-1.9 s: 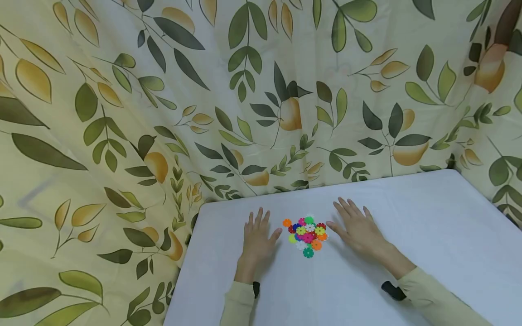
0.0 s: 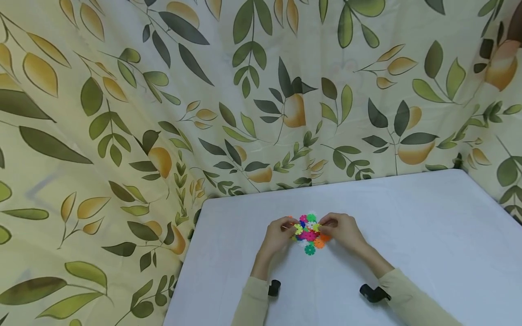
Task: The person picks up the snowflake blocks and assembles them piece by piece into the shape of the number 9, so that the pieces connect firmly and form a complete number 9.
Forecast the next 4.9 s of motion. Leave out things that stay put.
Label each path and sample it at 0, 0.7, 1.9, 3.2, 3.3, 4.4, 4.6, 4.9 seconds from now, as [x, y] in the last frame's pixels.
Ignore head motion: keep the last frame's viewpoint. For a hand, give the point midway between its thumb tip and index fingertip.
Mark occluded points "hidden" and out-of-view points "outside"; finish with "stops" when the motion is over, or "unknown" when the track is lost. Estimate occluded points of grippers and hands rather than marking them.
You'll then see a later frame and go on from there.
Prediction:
yellow snowflake block: [298, 229] [296, 235] [292, 241] [289, 232] stops
yellow snowflake block: [316, 227] [303, 232] [297, 236] stops
orange snowflake block: [319, 243] [319, 243] [319, 243] [308, 230] stops
left hand: [306, 225] [304, 231] [301, 236] [301, 229] [302, 229] [308, 232] stops
right hand: [328, 226] [316, 231] [310, 234] [320, 228] stops

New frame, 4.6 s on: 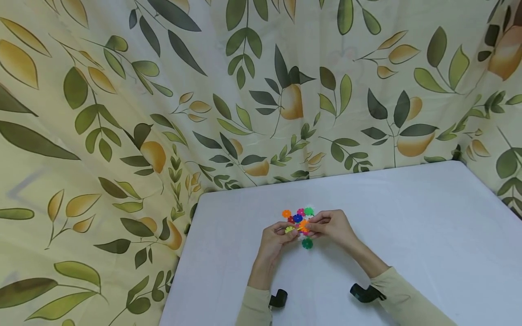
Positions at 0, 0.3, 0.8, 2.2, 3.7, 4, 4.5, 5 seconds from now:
yellow snowflake block: [288, 230] [287, 231] [288, 233] [286, 230] [282, 233] [285, 240] stops
orange snowflake block: [303, 225] [302, 226] [302, 229] [301, 228] [295, 227] stops
orange snowflake block: hidden hidden hidden hidden [320, 230] [310, 226] [302, 223] [301, 224]
right hand: [317, 225] [315, 226] [315, 228] [313, 223] [331, 229] [321, 224] [316, 223] [314, 224]

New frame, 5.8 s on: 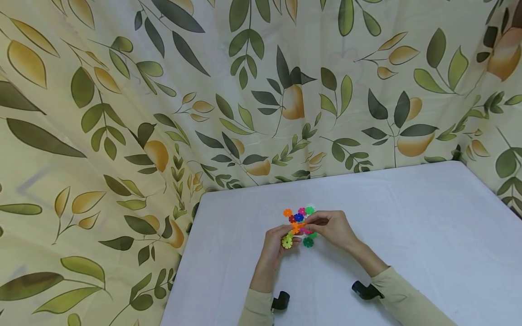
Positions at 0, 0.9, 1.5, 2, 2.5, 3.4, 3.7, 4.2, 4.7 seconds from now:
yellow snowflake block: [287, 244] [287, 245] [287, 247] [287, 248] [287, 249] [288, 251] stops
yellow snowflake block: [290, 236] [289, 238] [288, 240] [287, 242] [287, 243] [289, 246] stops
orange snowflake block: [294, 229] [293, 229] [291, 232] [291, 235] [292, 237] hidden hidden hidden [287, 242]
orange snowflake block: [299, 225] [298, 226] [294, 226] [294, 227] [290, 229] [290, 231] [289, 233] [284, 232] [289, 235]
white snowflake block: hidden hidden [322, 228] [311, 223] [304, 227] [304, 229] [302, 231] [298, 227] [293, 223]
right hand: [314, 225] [320, 223] [331, 228] [322, 222] [316, 223] [315, 225] [314, 227] [314, 224] [317, 243]

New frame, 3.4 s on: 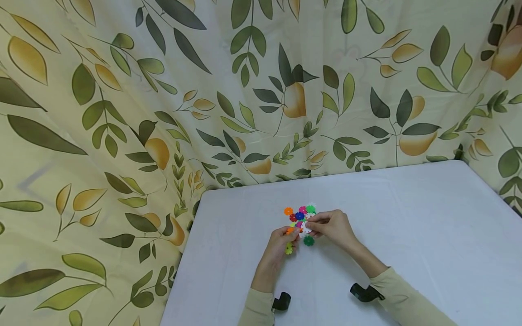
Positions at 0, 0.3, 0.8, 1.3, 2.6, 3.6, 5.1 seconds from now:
yellow snowflake block: [289, 250] [288, 251] [288, 251] [290, 253] [293, 260] stops
white snowflake block: [305, 228] [303, 230] [299, 225] [294, 222] [294, 227] stops
green snowflake block: [308, 240] [308, 240] [308, 240] [309, 240] [303, 226] stops
right hand: [316, 224] [315, 226] [315, 223] [318, 242] [313, 227] stops

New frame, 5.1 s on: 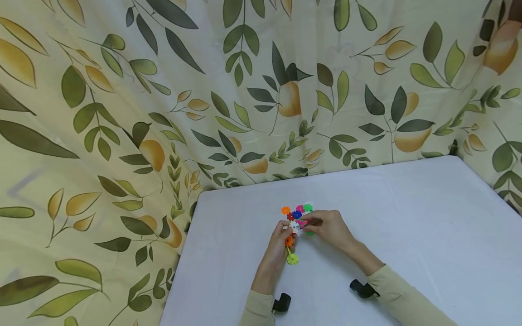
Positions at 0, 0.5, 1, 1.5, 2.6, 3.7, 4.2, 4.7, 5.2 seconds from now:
yellow snowflake block: [293, 259] [293, 259] [294, 260] [292, 257] [289, 254] [301, 232] stops
yellow snowflake block: [290, 252] [290, 252] [291, 251] [290, 249] [288, 244] [290, 229] [291, 228] stops
orange snowflake block: [290, 244] [288, 243] [289, 242] [286, 240] [281, 235] [280, 229] [282, 227] [286, 227] [287, 228]
orange snowflake block: [291, 237] [291, 237] [291, 237] [289, 234] [282, 228] [278, 222] [280, 220] stops
white snowflake block: [294, 226] [294, 226] [294, 226] [289, 223] [279, 218] [274, 213] [275, 211] stops
green snowflake block: [301, 226] [300, 226] [299, 224] [294, 220] [282, 213] [278, 206] [279, 205] stops
left hand: [302, 226] [300, 226] [300, 226] [295, 223] [286, 220] [282, 217] [283, 217] [290, 218] [290, 220]
right hand: [312, 225] [315, 239] [304, 257] [301, 250] [298, 244] [301, 232] stops

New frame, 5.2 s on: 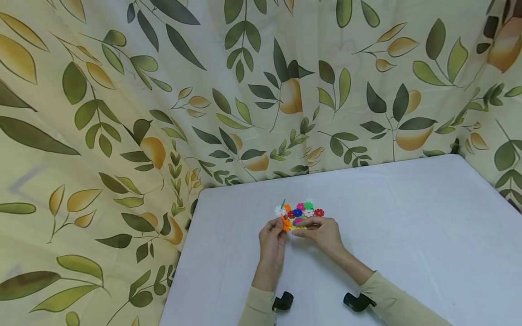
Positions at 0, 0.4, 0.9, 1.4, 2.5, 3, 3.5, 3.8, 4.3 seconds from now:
yellow snowflake block: [303, 229] [301, 231] [299, 233] [298, 240] [296, 244] [298, 244] [297, 248] [297, 250] [296, 252]
yellow snowflake block: [294, 228] [294, 230] [293, 231] [293, 235] [290, 241] [292, 242] [292, 244] stops
orange snowflake block: [287, 226] [287, 227] [287, 227] [285, 230] [283, 234] [285, 236] [286, 238] stops
orange snowflake block: [284, 219] [285, 221] [285, 221] [283, 224] [282, 230] hidden hidden hidden hidden
white snowflake block: [280, 211] [281, 213] [281, 213] [281, 215] [279, 222] [282, 221] [283, 223] stops
green snowflake block: [283, 204] [285, 205] [285, 207] [284, 211] [284, 217] [288, 216] [291, 220] stops
red snowflake block: [319, 213] [319, 213] [319, 213] hidden [317, 216] [303, 212] [299, 214] stops
right hand: [304, 228] [303, 230] [303, 231] [316, 215] [327, 213] [315, 210] [311, 212] stops

